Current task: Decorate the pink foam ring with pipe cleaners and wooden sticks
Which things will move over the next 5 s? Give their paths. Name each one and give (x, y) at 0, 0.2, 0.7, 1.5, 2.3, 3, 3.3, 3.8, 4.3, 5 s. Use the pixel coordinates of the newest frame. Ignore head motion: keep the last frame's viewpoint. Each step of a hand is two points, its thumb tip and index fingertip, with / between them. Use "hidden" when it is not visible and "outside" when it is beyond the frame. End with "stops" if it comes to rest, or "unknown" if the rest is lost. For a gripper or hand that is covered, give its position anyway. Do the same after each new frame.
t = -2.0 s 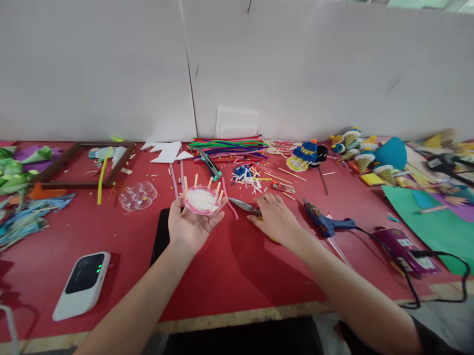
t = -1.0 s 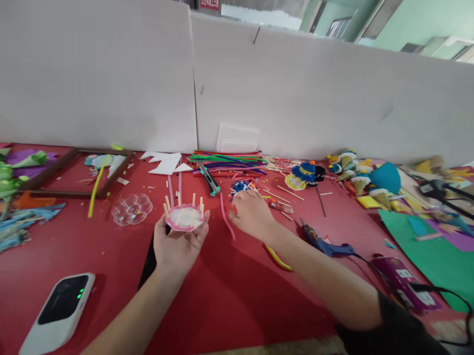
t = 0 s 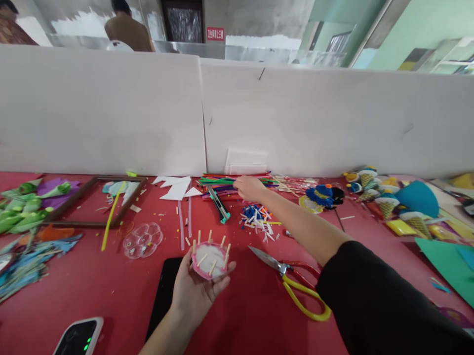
pink foam ring with wooden sticks: (210, 260) (212, 261) (215, 267) (225, 270) (232, 269) (246, 283) (247, 285) (243, 296) (245, 300) (244, 302)
long pink pipe cleaner: hidden hidden (263, 174) (275, 251) (305, 338) (312, 345) (312, 339) (302, 331) (287, 304) (305, 287)
left hand: (201, 250)/(212, 249) (203, 251)/(215, 250) (204, 253)/(208, 245) (211, 262)/(216, 256) (224, 280)/(220, 245) (250, 308)/(239, 253) (255, 327)/(236, 244) (229, 328)/(239, 302) (234, 324)/(237, 325) (241, 330)/(244, 326)
right hand: (238, 191)/(236, 187) (232, 198)/(231, 191) (239, 179)/(237, 176) (283, 264)/(278, 269) (271, 297)/(268, 294) (278, 309)/(272, 310) (275, 301)/(269, 300) (255, 321)/(249, 318) (270, 297)/(266, 296) (265, 315)/(260, 312)

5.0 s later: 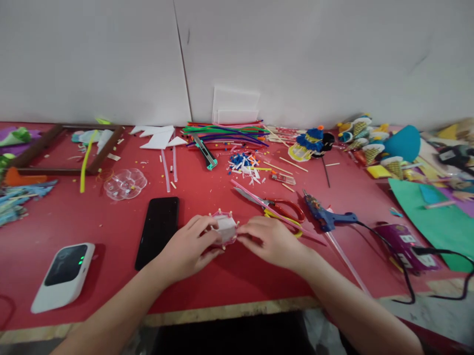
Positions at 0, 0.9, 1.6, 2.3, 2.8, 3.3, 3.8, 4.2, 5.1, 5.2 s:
left hand: (219, 247)/(222, 245) (221, 248)/(223, 245) (219, 244)/(220, 247) (219, 244)/(220, 245) (220, 249)/(218, 243) (209, 240)/(212, 224) (215, 243)/(215, 236) (217, 244)/(221, 240) (216, 240)/(215, 239) (215, 241)/(215, 241)
right hand: (241, 236)/(237, 235) (235, 242)/(231, 245) (232, 239)/(228, 243) (233, 239)/(227, 243) (234, 247)/(232, 239) (240, 240)/(234, 235) (240, 234)/(238, 235) (235, 241)/(230, 238) (230, 237)/(228, 239) (230, 239)/(227, 240)

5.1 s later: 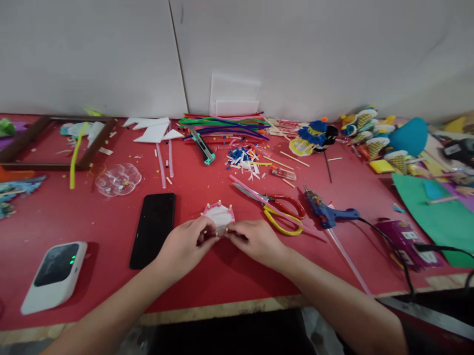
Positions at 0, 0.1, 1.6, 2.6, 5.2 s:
left hand: (214, 238)/(212, 237) (212, 239)/(212, 239) (213, 243)/(204, 222) (211, 244)/(212, 227) (211, 243)/(214, 228)
right hand: (228, 235)/(225, 236) (228, 237)/(225, 237) (237, 244)/(233, 244) (230, 242)/(225, 242) unknown

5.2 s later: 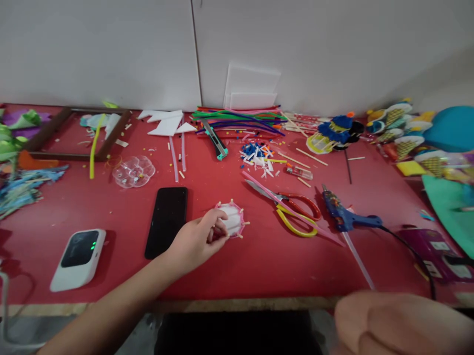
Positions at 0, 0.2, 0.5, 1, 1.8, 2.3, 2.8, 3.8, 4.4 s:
pink foam ring with wooden sticks: (229, 220) (228, 220) (229, 220) (229, 218) (228, 219) (229, 220) (226, 220) (231, 213) (234, 210)
left hand: (221, 240)/(224, 225) (220, 237)/(223, 224) (220, 238)/(224, 223) (223, 238)/(223, 225) (221, 239)/(224, 226) (223, 238)/(222, 230) (225, 244)/(226, 221) (224, 236)/(209, 196) (223, 230)/(204, 216)

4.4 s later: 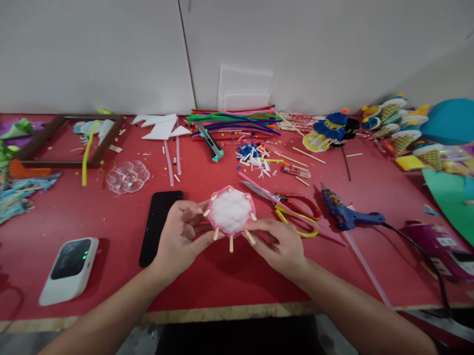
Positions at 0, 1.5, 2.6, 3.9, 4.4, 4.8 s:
pink foam ring with wooden sticks: (230, 211) (226, 210) (229, 212) (234, 206) (240, 202) (242, 210)
left hand: (219, 232)/(199, 218) (210, 231)/(223, 231) (209, 229)/(221, 230) (232, 238)/(224, 214) (240, 225)/(233, 212) (239, 230)/(231, 212)
right hand: (249, 233)/(242, 231) (251, 235)/(254, 227) (243, 234)/(239, 243) (239, 227)/(242, 237) (244, 225)/(244, 232) (242, 236)/(246, 243)

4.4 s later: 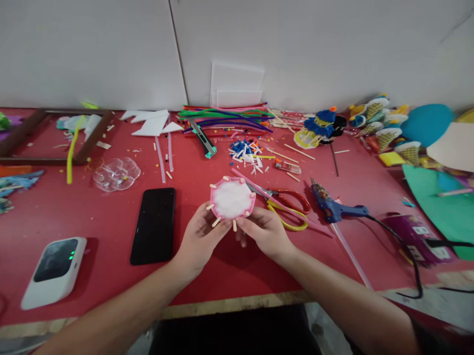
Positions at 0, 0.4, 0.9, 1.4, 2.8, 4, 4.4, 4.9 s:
pink foam ring with wooden sticks: (232, 198) (234, 205) (233, 205) (234, 208) (232, 211) (231, 207) (224, 204) (233, 214)
left hand: (231, 221)/(225, 208) (230, 225)/(222, 208) (231, 227)/(219, 202) (232, 230)/(222, 207) (232, 230)/(222, 210) (241, 238)/(216, 191) (232, 228)/(215, 189) (234, 240)/(220, 193)
right hand: (235, 220)/(235, 228) (233, 231)/(237, 238) (235, 229)/(239, 238) (235, 233)/(242, 241) (236, 233)/(242, 241) (236, 231)/(234, 232) (251, 214)/(243, 219) (250, 207)/(248, 212)

